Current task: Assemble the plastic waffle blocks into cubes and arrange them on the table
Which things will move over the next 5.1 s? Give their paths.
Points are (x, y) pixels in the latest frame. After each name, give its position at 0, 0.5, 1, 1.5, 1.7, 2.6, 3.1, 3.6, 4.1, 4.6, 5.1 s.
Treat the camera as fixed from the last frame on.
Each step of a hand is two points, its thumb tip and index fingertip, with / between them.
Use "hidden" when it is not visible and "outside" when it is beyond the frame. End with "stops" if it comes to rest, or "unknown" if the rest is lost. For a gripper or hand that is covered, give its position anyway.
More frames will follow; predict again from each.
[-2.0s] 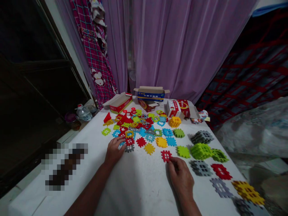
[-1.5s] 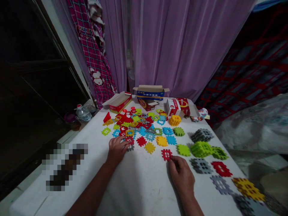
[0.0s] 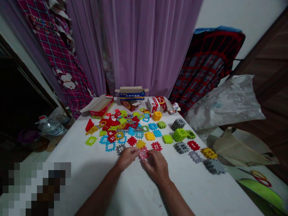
red square waffle block: (144, 154) (156, 146) (156, 146) (156, 146) (156, 146) (156, 146) (156, 146) (156, 146) (156, 146) (156, 146) hidden
red square waffle block: (112, 138) (112, 138) (112, 138) (112, 138) (112, 138) (111, 137) (109, 136) (121, 143) (137, 149) (138, 153) (157, 146)
left hand: (141, 150)/(141, 155) (139, 146)/(140, 148) (138, 146)/(139, 147) (127, 143)/(128, 143) (112, 142)/(112, 140) (111, 143)/(113, 141) (104, 140)/(107, 137) (119, 142)/(118, 144) (134, 145)/(135, 145) (136, 147)/(138, 147) (126, 141)/(126, 140)
right hand: (144, 160)/(147, 154) (155, 149)/(161, 147) (156, 150)/(160, 147) (156, 151)/(161, 147) (155, 151)/(161, 147) (156, 150)/(163, 145) (155, 153)/(155, 149) (152, 153)/(152, 150) (147, 156)/(146, 149) (142, 158)/(141, 152) (160, 151)/(163, 150)

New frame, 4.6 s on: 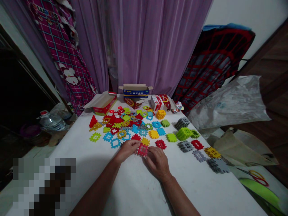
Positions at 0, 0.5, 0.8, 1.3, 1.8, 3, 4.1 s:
red square waffle block: (143, 151) (161, 144) stops
red waffle frame block: hidden hidden (115, 131) (115, 131) (115, 131) (114, 131) (137, 139)
left hand: (141, 144)/(142, 145) (131, 138)/(131, 137) (128, 138)/(128, 136) (123, 137)/(124, 135) (123, 138)/(124, 136) (112, 136)/(112, 131) (137, 141)/(136, 143)
right hand: (147, 156)/(146, 150) (164, 149)/(167, 148) (162, 147)/(165, 148) (161, 148)/(164, 148) (160, 149)/(166, 147) (161, 148)/(164, 146) (160, 149)/(159, 148)

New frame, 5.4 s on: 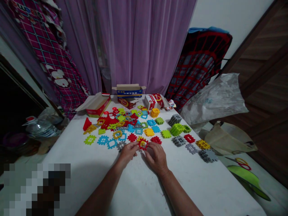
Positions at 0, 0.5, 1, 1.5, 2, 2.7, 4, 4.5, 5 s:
red waffle frame block: (142, 143) (147, 143) (156, 141) stops
red waffle frame block: hidden hidden hidden hidden hidden (101, 124) (139, 145) stops
left hand: (139, 145)/(140, 143) (139, 145)/(139, 142) (135, 144)/(136, 143) (135, 145)/(136, 143) (134, 146)/(135, 144) (102, 131)/(103, 126) (137, 144)/(136, 145) (138, 146)/(136, 143) (142, 145)/(138, 146)
right hand: (147, 151)/(147, 145) (150, 149)/(151, 147) (157, 144)/(160, 145) (156, 144)/(159, 145) (157, 144)/(161, 146) (154, 146)/(153, 145) (146, 152)/(146, 144) (146, 151)/(145, 146) (143, 151)/(145, 147)

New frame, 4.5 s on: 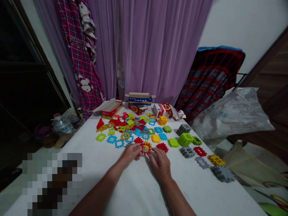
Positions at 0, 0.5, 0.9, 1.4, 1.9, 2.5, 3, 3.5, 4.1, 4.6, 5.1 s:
red waffle frame block: (146, 148) (147, 147) (156, 145) (163, 146) stops
pile of colorful waffle blocks: (129, 126) (129, 126) (129, 126) (129, 126) (129, 126) (129, 126) (129, 126) (129, 128) (130, 131) (129, 134) (129, 131)
left hand: (144, 148)/(143, 146) (148, 148)/(144, 149) (147, 147)/(145, 149) (144, 148)/(142, 148) (143, 148)/(142, 148) (137, 139)/(136, 140) (126, 118)/(124, 116) (129, 117)/(127, 115) (128, 120)/(127, 122) (122, 121)/(123, 119) (123, 119)/(124, 118)
right hand: (151, 155)/(151, 149) (149, 154)/(151, 151) (157, 151)/(160, 150) (164, 150)/(167, 150) (163, 151)/(166, 151) (166, 150)/(168, 150) (156, 138)/(154, 135) (136, 118)/(139, 115) (144, 114)/(145, 113) (145, 116)/(147, 115) (141, 122)/(141, 119)

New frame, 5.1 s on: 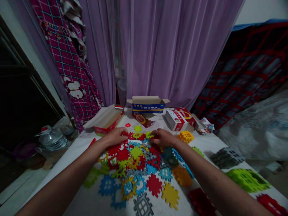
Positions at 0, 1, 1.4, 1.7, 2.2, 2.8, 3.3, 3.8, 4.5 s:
small red plastic wheel: hidden hidden hidden hidden hidden (126, 126) (117, 131) stops
pile of colorful waffle blocks: (136, 157) (135, 156) (136, 162) (132, 164) (132, 164) (132, 164) (132, 165) (139, 166) (139, 166)
left hand: (126, 138)/(128, 137) (136, 133)/(135, 132) (125, 142)/(129, 140) (125, 132)/(129, 128) (131, 133)/(131, 128) (126, 129)/(125, 128) (120, 145)/(119, 143) (130, 130)/(132, 126) (138, 126)/(135, 124)
right hand: (152, 141)/(151, 134) (136, 134)/(135, 127) (146, 145)/(139, 134) (136, 135)/(138, 134) (135, 140)/(135, 136) (133, 138)/(134, 133) (145, 124)/(144, 127) (164, 136)/(161, 132) (166, 136)/(165, 133)

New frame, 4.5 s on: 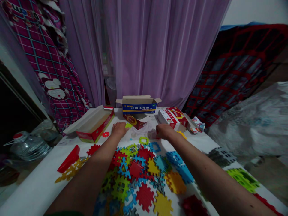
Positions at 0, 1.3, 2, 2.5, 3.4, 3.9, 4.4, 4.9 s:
small red plastic wheel: (106, 134) (106, 134) (106, 134) (106, 134) (106, 134) (106, 134) (112, 155) (120, 180)
lime green solid waffle block: (128, 126) (112, 161) stops
pile of colorful waffle blocks: (130, 173) (126, 171) (126, 174) (126, 174) (126, 174) (126, 174) (126, 174) (132, 166)
left hand: (129, 128)/(126, 126) (111, 141)/(114, 139) (93, 148)/(97, 144) (91, 149)/(95, 144) (73, 152)/(81, 145) (73, 151)/(80, 145) (68, 153)/(76, 144) (102, 152)/(102, 147)
right hand: (159, 138)/(157, 134) (135, 137)/(137, 138) (129, 141)/(134, 135) (129, 126)/(134, 125) (116, 130)/(118, 129) (112, 133)/(115, 131) unknown

